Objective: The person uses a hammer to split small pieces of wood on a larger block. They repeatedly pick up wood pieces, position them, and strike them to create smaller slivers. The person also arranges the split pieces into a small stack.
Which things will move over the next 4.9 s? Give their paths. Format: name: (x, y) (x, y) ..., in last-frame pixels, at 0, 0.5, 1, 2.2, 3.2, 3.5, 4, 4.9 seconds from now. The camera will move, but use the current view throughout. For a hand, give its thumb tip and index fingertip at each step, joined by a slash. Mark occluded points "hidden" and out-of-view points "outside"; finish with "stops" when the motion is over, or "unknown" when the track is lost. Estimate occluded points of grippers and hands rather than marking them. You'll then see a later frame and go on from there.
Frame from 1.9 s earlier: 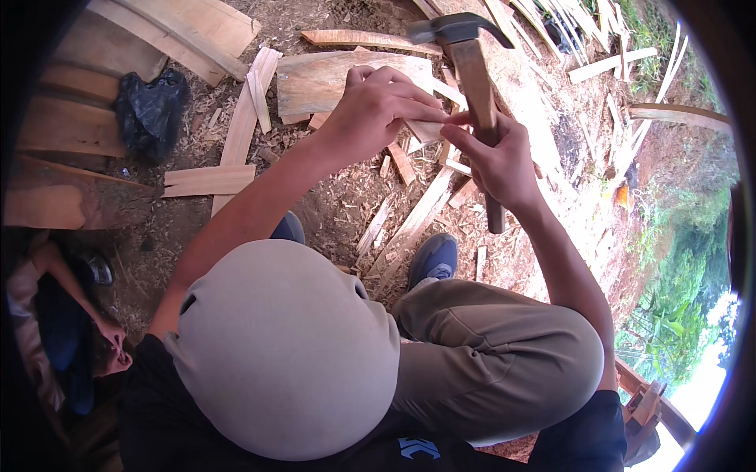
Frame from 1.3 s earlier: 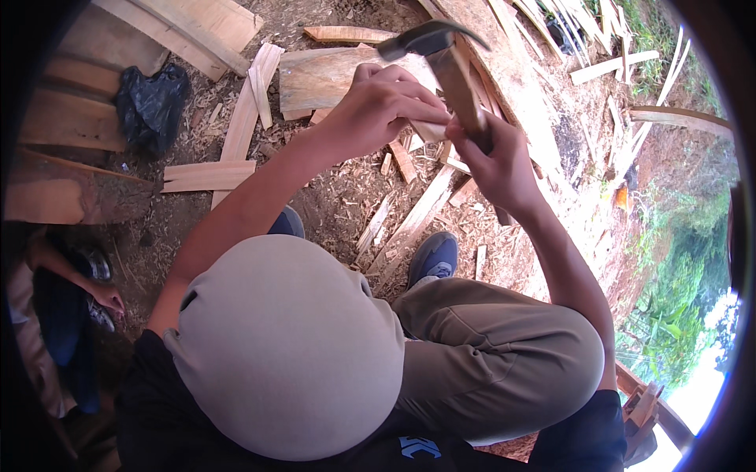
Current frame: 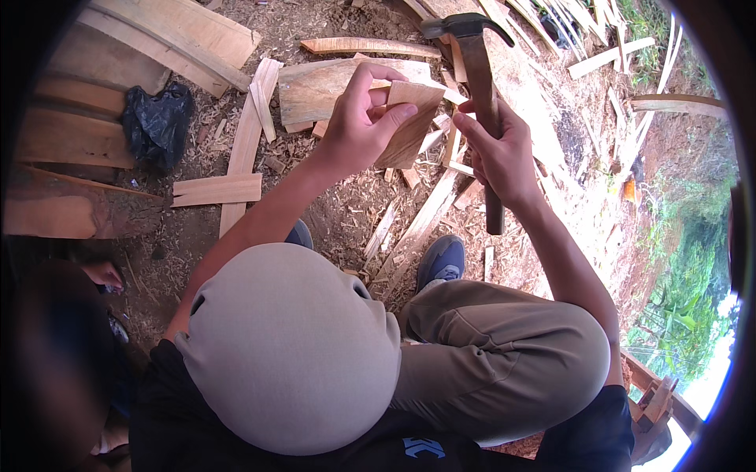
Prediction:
claw hammer: (482, 94) (467, 111) (517, 96) (468, 86) (438, 74) (442, 60) (450, 52) (460, 62)
short striped wooden slat: (409, 123) (398, 90) (421, 97) (361, 57) (364, 67) stops
left hand: (412, 107)/(401, 78) (382, 66)/(341, 43) (385, 108)/(382, 57) (371, 63)/(362, 43) (376, 71)/(369, 68) (376, 69)/(369, 65) (374, 70)/(370, 65) (369, 74)/(363, 68)
right hand: (458, 118)/(462, 117) (429, 142)/(451, 123) (475, 112)/(493, 99) (466, 103)/(468, 117) (452, 97)/(459, 73) (450, 90)/(454, 63) (447, 93)/(452, 60) (469, 92)/(468, 87)

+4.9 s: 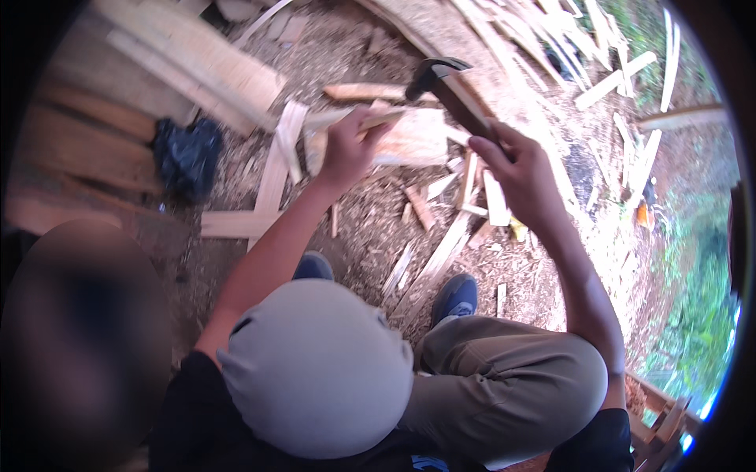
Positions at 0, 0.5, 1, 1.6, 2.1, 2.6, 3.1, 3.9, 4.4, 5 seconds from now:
claw hammer: (468, 113) (445, 212) (424, 258) (439, 258) stops
short striped wooden slat: (380, 119) (355, 130) (357, 135) (332, 139) (324, 139) (299, 131) (313, 139) (291, 129) (296, 129) (298, 129)
left hand: (388, 124)/(382, 117) (358, 109)/(356, 86) (357, 113)/(351, 90) (347, 125)/(343, 90) (347, 118)/(322, 89) (314, 103)/(284, 87) (335, 111)/(304, 94) (309, 100)/(278, 90) stops
right hand: (476, 142)/(476, 136) (455, 230)/(452, 214) (444, 273)/(436, 254) (510, 204)/(517, 200) (478, 200)/(516, 184) (506, 203)/(509, 202) (499, 199)/(518, 193) (487, 195)/(515, 188) stops

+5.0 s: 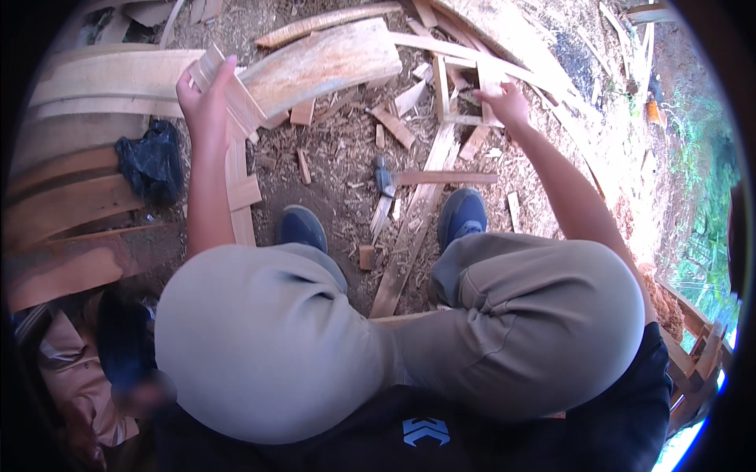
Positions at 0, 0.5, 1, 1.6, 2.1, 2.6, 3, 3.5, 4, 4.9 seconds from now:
short striped wooden slat: (230, 92) (231, 93) (238, 90) (274, 73) (305, 58) (314, 56) stops
short plain wooden slat: (490, 91) (491, 90) (492, 92) (459, 16) (339, 36) (349, 43) stops
small square wooden frame: (465, 91) (465, 91) (465, 91) (410, 26) (314, 47) (332, 51) (335, 51) (329, 51) (327, 52) (310, 58)
left hand: (231, 59)/(202, 63) (231, 60)/(213, 59) (244, 55)/(212, 59) (259, 48)/(254, 41) (294, 39)/(286, 37) (310, 40)/(281, 29) (303, 40)/(280, 31) (302, 40)/(280, 31) (305, 42)/(280, 31) (293, 69)/(311, 57)
right hand: (471, 94)/(502, 86) (476, 87)/(495, 93) (488, 94)/(489, 101) (460, 21)/(457, 22) (336, 41)/(343, 45) (351, 50)/(362, 36) stops

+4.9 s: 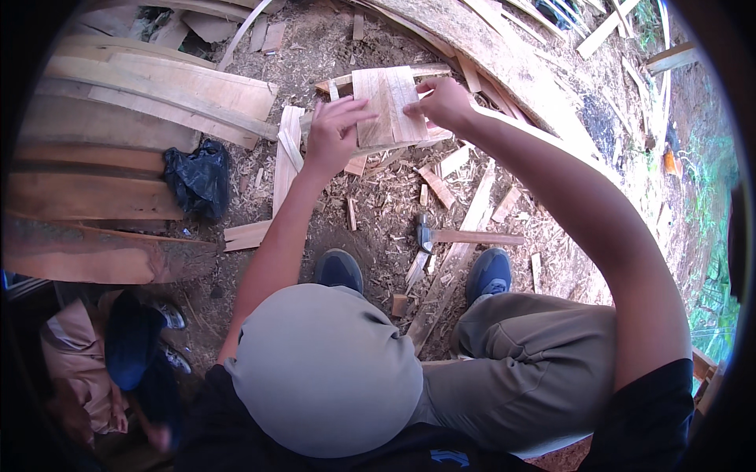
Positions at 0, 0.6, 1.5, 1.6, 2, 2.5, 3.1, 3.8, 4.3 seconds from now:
left hand: (353, 122)/(371, 114) (370, 106)/(343, 86) (371, 106)/(344, 87) (370, 107)/(344, 87) (372, 106)/(346, 86) (371, 104)/(339, 76) (297, 89)/(293, 90) (248, 150)/(242, 144) (294, 173)/(287, 174)
right hand: (404, 112)/(417, 95) (402, 111)/(416, 95) (403, 111)/(414, 99) (403, 110)/(413, 99) (407, 111)/(414, 89) (387, 128)/(407, 104) (395, 132)/(411, 102) stops

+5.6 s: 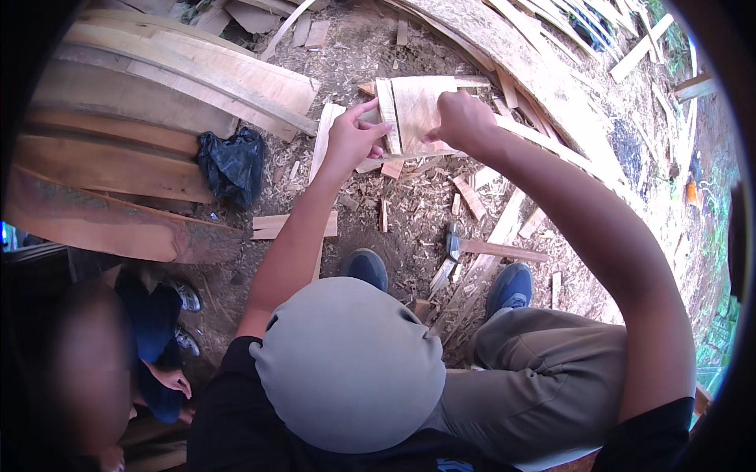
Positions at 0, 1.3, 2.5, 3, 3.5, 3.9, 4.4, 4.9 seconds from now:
left hand: (392, 127)/(377, 102) (387, 106)/(382, 100) (393, 110)/(372, 90) (395, 108)/(372, 89) (396, 111)/(382, 79) (392, 111)/(384, 90) (397, 136)/(386, 92) (402, 149)/(388, 92)

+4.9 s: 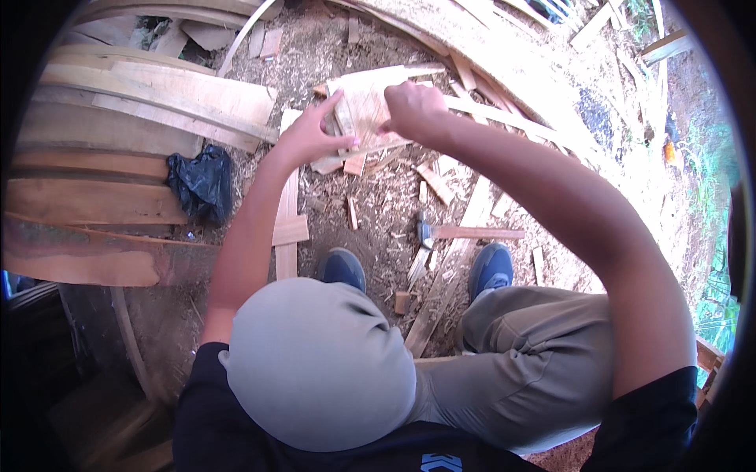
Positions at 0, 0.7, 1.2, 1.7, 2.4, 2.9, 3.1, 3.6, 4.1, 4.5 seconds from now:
long wooden slat with split end: (281, 231) (281, 231) (281, 231) (281, 231) (281, 231) (276, 231) (265, 232) (273, 166) (323, 182) (366, 188)
left hand: (360, 144)/(342, 91) (363, 147)/(346, 91) (365, 147)/(342, 91) (385, 138)/(347, 86) (318, 206)/(316, 190) (307, 237)/(298, 220) (289, 223)/(286, 214) (244, 146)/(226, 141) (293, 154)/(287, 139) (344, 174)/(344, 170)
right hand: (384, 132)/(400, 111) (388, 131)/(399, 108) (388, 132)/(385, 110) (394, 129)/(390, 108) (397, 126)/(391, 106) (397, 126)/(392, 107) (397, 128)/(393, 110) (391, 131)/(389, 111) (321, 177)/(333, 153) (354, 190)/(352, 178)

